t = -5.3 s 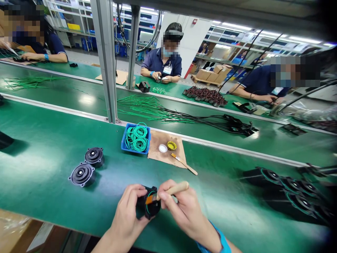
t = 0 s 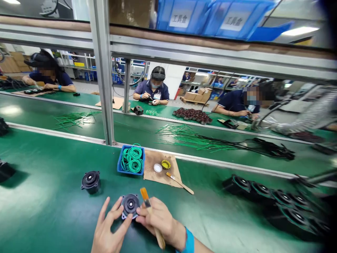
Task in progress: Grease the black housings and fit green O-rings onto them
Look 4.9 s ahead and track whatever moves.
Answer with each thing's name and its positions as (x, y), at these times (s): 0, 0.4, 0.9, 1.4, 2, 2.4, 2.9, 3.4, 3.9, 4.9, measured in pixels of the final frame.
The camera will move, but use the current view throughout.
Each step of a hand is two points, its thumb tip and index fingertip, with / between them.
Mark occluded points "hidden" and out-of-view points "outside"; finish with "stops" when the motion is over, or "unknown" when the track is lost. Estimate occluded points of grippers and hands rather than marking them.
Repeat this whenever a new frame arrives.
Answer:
wooden-handled brush: (152, 217) (186, 157) (179, 159) (176, 162) (183, 165) (184, 169) (180, 177) (176, 184) (186, 172) (159, 200)
left hand: (123, 218)/(131, 218) (127, 217)/(122, 198) (127, 216)/(124, 199) (127, 217)/(124, 200) (127, 217)/(124, 201) (128, 216)/(124, 200) (128, 217)/(124, 201) (127, 217)/(123, 201) (127, 217)/(124, 201) (133, 220)/(126, 198)
right hand: (142, 221)/(140, 224) (185, 151)/(176, 155) (175, 153)/(173, 160) (170, 160)/(167, 165) (179, 161)/(175, 162) (182, 163)/(179, 165) (176, 174)/(171, 169) (173, 183)/(167, 177) (185, 167)/(180, 168) (158, 190)/(154, 203)

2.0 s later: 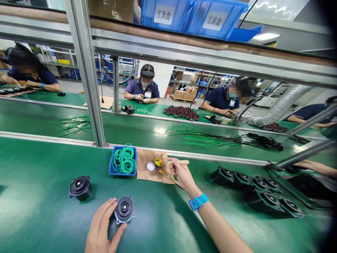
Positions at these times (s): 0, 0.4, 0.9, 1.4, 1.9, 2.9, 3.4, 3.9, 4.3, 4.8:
wooden-handled brush: (174, 162) (176, 166) (171, 174) (168, 182) (177, 169) (152, 199) (150, 192) (148, 193) (156, 193) (152, 201)
black housing: (124, 209) (124, 210) (124, 209) (124, 209) (124, 209) (128, 212) (128, 213) (132, 222) (134, 224) (134, 224)
green O-ring: (124, 209) (124, 210) (124, 209) (124, 209) (124, 209) (128, 212) (128, 213) (132, 222) (135, 224) (136, 224)
left hand: (120, 221)/(116, 204) (121, 220)/(116, 204) (121, 221)/(116, 205) (120, 221)/(116, 205) (121, 221)/(116, 205) (126, 223)/(119, 202) (127, 226)/(121, 204) (128, 232)/(127, 208) (134, 231)/(129, 215) (131, 231)/(131, 216)
right hand: (171, 158)/(166, 160) (174, 160)/(171, 162) (168, 172)/(163, 167) (165, 181)/(160, 175) (176, 163)/(171, 165) (150, 190)/(148, 203) (147, 186)/(145, 198) (144, 190)/(153, 210) (149, 190)/(151, 208) (145, 199)/(148, 223)

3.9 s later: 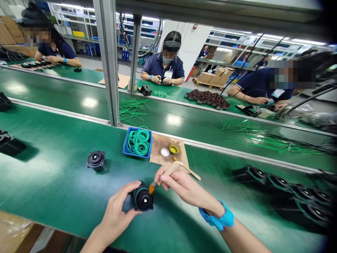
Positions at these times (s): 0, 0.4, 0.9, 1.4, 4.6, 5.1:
wooden-handled brush: (164, 177) (173, 179) (169, 186) (164, 221) hidden (159, 148)
black housing: (96, 161) (96, 161) (96, 161) (96, 161) (96, 161) (127, 180)
left hand: (139, 205)/(139, 186) (144, 207)/(142, 192) (142, 206)/(143, 194) (142, 205)/(142, 191) (95, 185)/(83, 160) (128, 196)/(123, 170)
right hand: (161, 174)/(167, 194) (167, 175)/(166, 192) (161, 183)/(162, 205) (154, 218)/(149, 224) unknown

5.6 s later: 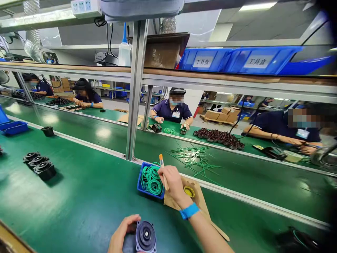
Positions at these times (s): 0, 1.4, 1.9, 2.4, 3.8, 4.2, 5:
wooden-handled brush: (164, 172) (162, 230) (163, 235) (164, 240) (176, 222) (179, 221) (178, 227)
black housing: (145, 237) (147, 239) (146, 238) (145, 237) (148, 245) (151, 251) outside
green O-ring: hidden (147, 238) (146, 238) (145, 237) (148, 244) (151, 251) outside
left hand: (142, 252)/(137, 218) outside/(144, 224) unknown
right hand: (160, 172)/(159, 177) outside/(154, 239) unknown

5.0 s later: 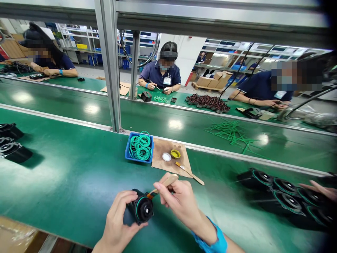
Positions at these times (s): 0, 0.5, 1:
wooden-handled brush: (162, 186) (159, 204) (148, 223)
green O-ring: (143, 208) (145, 206) (144, 201)
left hand: (146, 215)/(137, 199) (149, 215)/(141, 197) (143, 207)/(138, 192)
right hand: (155, 182)/(161, 197) (151, 203)/(153, 210) (152, 241)/(154, 249)

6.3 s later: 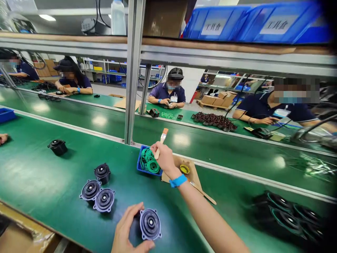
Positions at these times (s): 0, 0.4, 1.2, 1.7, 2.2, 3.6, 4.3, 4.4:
wooden-handled brush: (161, 144) (167, 200) (180, 229) (175, 218) (182, 243) (181, 215) (177, 211) (181, 211)
black housing: (150, 224) (152, 225) (152, 225) (154, 223) (154, 224) (152, 224) (156, 234) (157, 236)
green O-ring: (151, 156) (151, 224) (152, 223) (154, 223) (154, 225) (152, 224) (156, 234) (158, 236)
left hand: (151, 244)/(143, 206) (151, 240)/(145, 212) (150, 240)/(146, 224) (153, 240)/(148, 224) (146, 233)/(149, 244) (157, 241)/(148, 212) outside/(153, 218) outside/(153, 220)
right hand: (153, 148)/(155, 155) (153, 209)/(163, 214) (161, 237)/(170, 246) (159, 241)/(168, 234) (169, 244)/outside (176, 207)/(176, 227) (172, 208)/(174, 232) (175, 208)/(174, 229)

